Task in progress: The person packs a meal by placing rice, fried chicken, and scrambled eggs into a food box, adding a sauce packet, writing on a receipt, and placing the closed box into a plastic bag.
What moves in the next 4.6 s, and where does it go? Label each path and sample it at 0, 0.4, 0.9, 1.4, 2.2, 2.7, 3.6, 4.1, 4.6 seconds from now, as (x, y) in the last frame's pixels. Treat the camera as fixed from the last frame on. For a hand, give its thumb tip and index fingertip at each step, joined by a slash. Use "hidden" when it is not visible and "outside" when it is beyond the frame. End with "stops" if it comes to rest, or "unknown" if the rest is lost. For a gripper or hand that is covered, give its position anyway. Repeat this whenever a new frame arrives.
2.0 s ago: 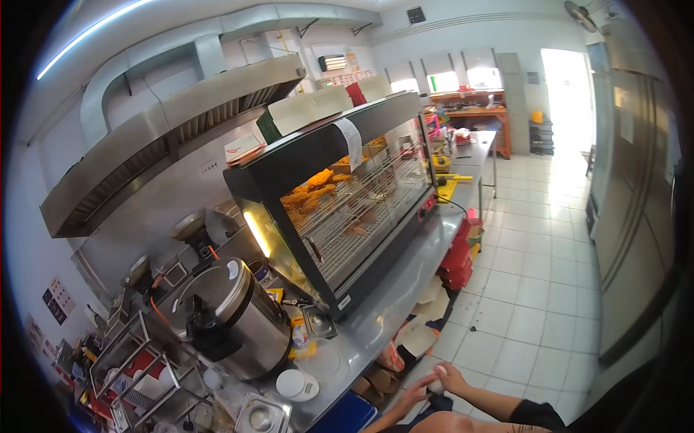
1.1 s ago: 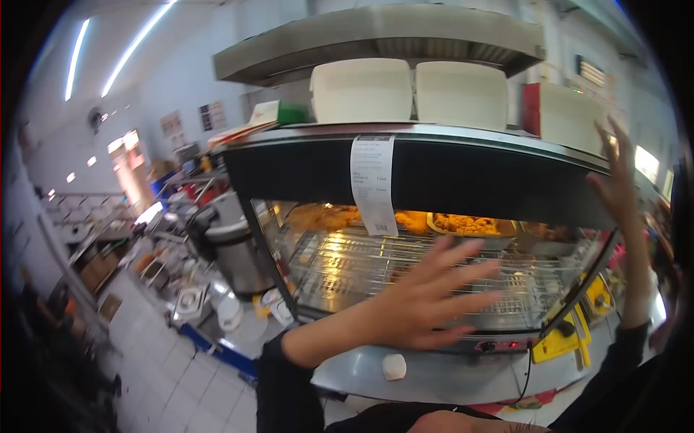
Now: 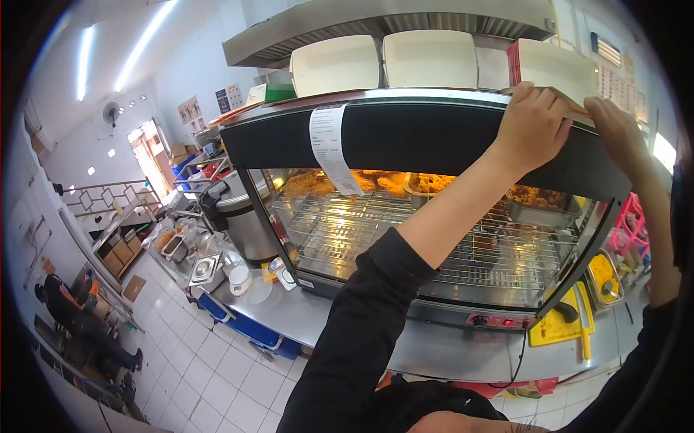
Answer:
wrapped white rice ball: (385, 333) (385, 333) (385, 333) (384, 328) (379, 329) (441, 354) (390, 346) stops
red and white food box: (553, 100) (585, 114) (586, 354) (482, 349) (462, 346) (462, 346) (402, 329) stops
clear plastic food-handling bag: hidden hidden hidden (578, 274) (581, 275) (573, 280) (530, 248) stops
sliding glass door with red handle: (510, 249) (510, 249) (510, 249) (510, 249) (510, 249) (505, 238) (389, 223) stops
left hand: (567, 126)/(565, 110) (554, 115)/(561, 114) (571, 165)/(585, 137) (398, 329)/(375, 309) (395, 339)/(376, 318) (445, 362)/(448, 339) (399, 354)/(391, 333) (396, 364)/(405, 337) (389, 360)/(402, 345)
right hand: (598, 114)/(591, 100) (634, 161)/(631, 146) (591, 365)/(614, 349) (466, 347)/(464, 337) (583, 279)/(578, 276) (556, 288)/(561, 275) (525, 242)/(528, 238) (522, 247)/(527, 237) (525, 252)/(527, 247)

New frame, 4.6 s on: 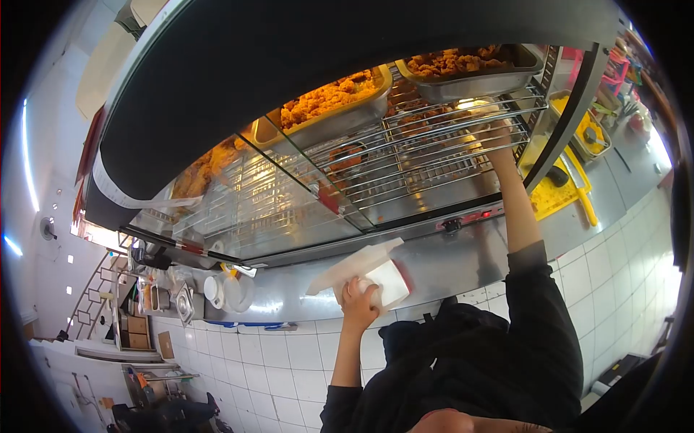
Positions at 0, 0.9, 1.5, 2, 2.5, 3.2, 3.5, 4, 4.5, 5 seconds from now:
clear plastic food-handling bag: (484, 119) (407, 274) (484, 163) (415, 153) (431, 138) (449, 128) (451, 125) (463, 148) (377, 272) (544, 199)
broad fried chicken piece: hidden (396, 276) (477, 155) (407, 155) (405, 158) stops
rounded fried chicken piece: hidden hidden hidden hidden hidden hidden (441, 130) (452, 142) (385, 280) (395, 276)
left hand: (373, 308)/(377, 288) (374, 301)/(362, 281) (367, 308)/(356, 293) (377, 310)/(372, 297) (370, 317)/(367, 306) (374, 309)/(375, 299) (377, 312)/(378, 303) (375, 306)/(376, 296) (375, 303)/(355, 283) (379, 304)/(361, 283)
right hand: (475, 124)/(475, 116) (405, 252)/(390, 260) (482, 168)/(480, 157) (410, 162)/(405, 148) (419, 129)/(417, 123) (447, 114)/(439, 113) (448, 97)/(439, 96) (472, 130)/(455, 130) (379, 275)/(377, 271) (534, 212)/(541, 195)

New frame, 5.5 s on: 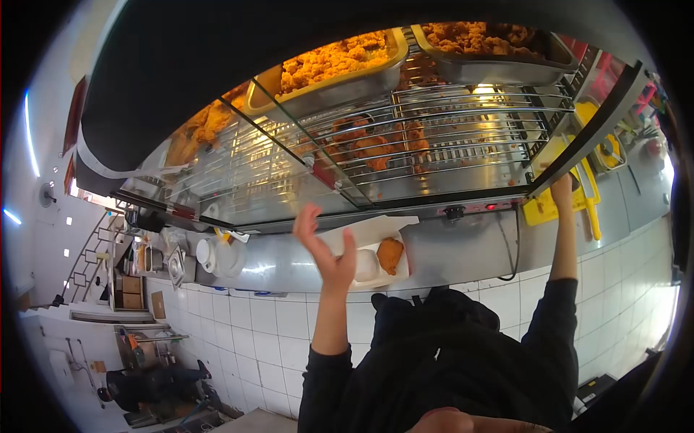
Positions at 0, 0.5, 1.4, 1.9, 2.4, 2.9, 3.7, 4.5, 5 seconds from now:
red and white food box: (375, 253) (375, 253) (375, 253) (361, 256) (383, 270) (553, 347) (642, 206) (650, 177) (650, 177)
sliding glass door with red handle: (260, 160) (260, 162) (443, 121) (443, 121) (443, 121) (443, 121) hidden hidden hidden
printed order receipt: (117, 173) (117, 173) (117, 173) (151, 153) (359, 180) (598, 288) (592, 147) (584, 150) (585, 151)
left hand: (347, 226)/(312, 210) (382, 185)/(335, 176) (168, 211)/(124, 231) (175, 196)/(128, 161) (383, 249)/(341, 163) (600, 305)/(615, 248) (610, 169)/(601, 141) (610, 172)/(591, 145) (613, 171)/(591, 142)
right hand: (549, 173)/(548, 165) (562, 261)/(561, 252) (508, 228)/(505, 223) (387, 246)/(396, 239) (418, 265)/(422, 262) (562, 371)/(561, 371) (656, 211)/(658, 212) (620, 157)/(619, 154) (624, 161)/(622, 155)

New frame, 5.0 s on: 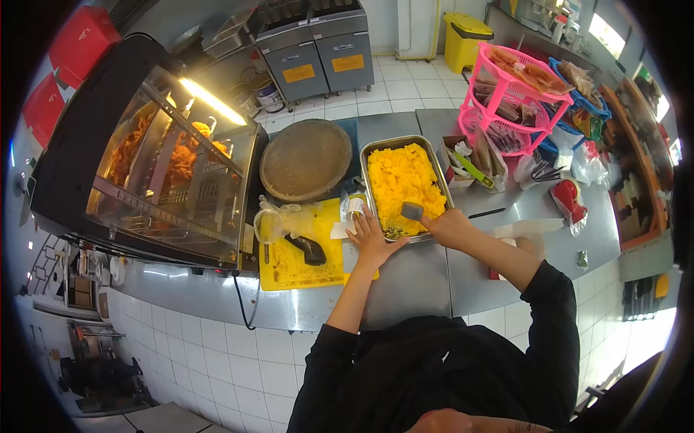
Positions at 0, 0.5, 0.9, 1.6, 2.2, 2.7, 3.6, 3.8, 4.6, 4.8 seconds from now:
printed order receipt: (349, 218) (349, 218) (349, 218) (349, 218) (349, 219) (348, 215) (347, 207) (349, 218) (358, 252) (361, 259)
metal serving scoop: (415, 212) (401, 229) (398, 230) (391, 217) (399, 221) (398, 224) (414, 217) (473, 235) (516, 256) (492, 234)
portion of scrambled eggs: hidden hidden hidden hidden (399, 225) (398, 224) (407, 215) (463, 232) (516, 272) (516, 272)
right hand: (435, 227)/(429, 220) (422, 237)/(417, 231) (423, 237)/(418, 233) (416, 234)/(411, 226) (417, 217)/(419, 222) (419, 226)/(418, 224) (435, 224)/(430, 229) (491, 250)/(481, 258) (522, 277)/(512, 271) (505, 263)/(492, 259)

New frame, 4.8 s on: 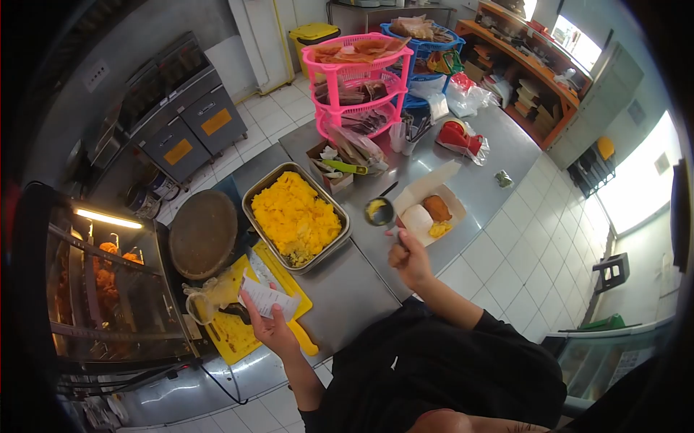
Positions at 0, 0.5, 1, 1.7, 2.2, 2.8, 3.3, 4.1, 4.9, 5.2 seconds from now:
printed order receipt: (269, 300) (276, 293) (284, 286) (428, 182) (480, 129) (472, 122) (477, 122) (563, 146) (545, 99) (549, 88)
metal serving scoop: (383, 214) (451, 217) (330, 235) (297, 220) (297, 220) (297, 220) (297, 220) hidden hidden hidden
small green sauce packet: (503, 179) (503, 179) (503, 179) (503, 179) (466, 184) hidden hidden hidden hidden hidden
right hand: (408, 233)/(393, 236) (464, 232)/(464, 228) (355, 247)/(349, 245) (505, 177)/(510, 166) (490, 177)/(490, 171) (471, 106)/(461, 108) (469, 164)/(459, 166) (557, 180)/(557, 170) (565, 132)/(561, 132) (577, 124)/(574, 127)

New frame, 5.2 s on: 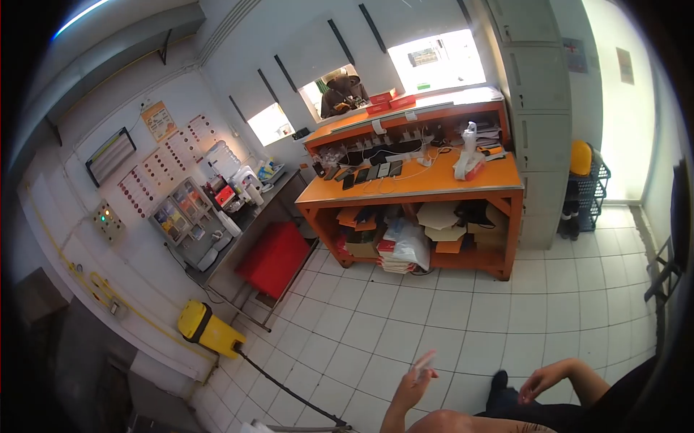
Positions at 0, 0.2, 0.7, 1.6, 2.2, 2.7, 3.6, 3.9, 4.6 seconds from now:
printed order receipt: (423, 365) (430, 336) (354, 279) (343, 201) (322, 190) (318, 191) (321, 184) (322, 180) (343, 170)
plastic bag with packed order: (468, 157) (468, 157) (468, 157) (468, 162) (452, 172) (406, 178) (370, 157) stops
left hand: (422, 371)/(426, 356) (436, 339)/(438, 333) (365, 274)/(364, 273) (346, 202)/(347, 202) (329, 188)/(329, 182) (327, 187)/(324, 184) (330, 180)/(328, 177) (332, 179)/(332, 176) (350, 172)/(352, 167)
right hand: (526, 401)/(520, 406) (522, 337)/(518, 343) (452, 229)/(457, 228) (467, 159)/(475, 153) (450, 173)/(460, 165) (404, 177)/(413, 172) (369, 150)/(370, 144) (377, 151)/(379, 144) (411, 163)/(421, 164)

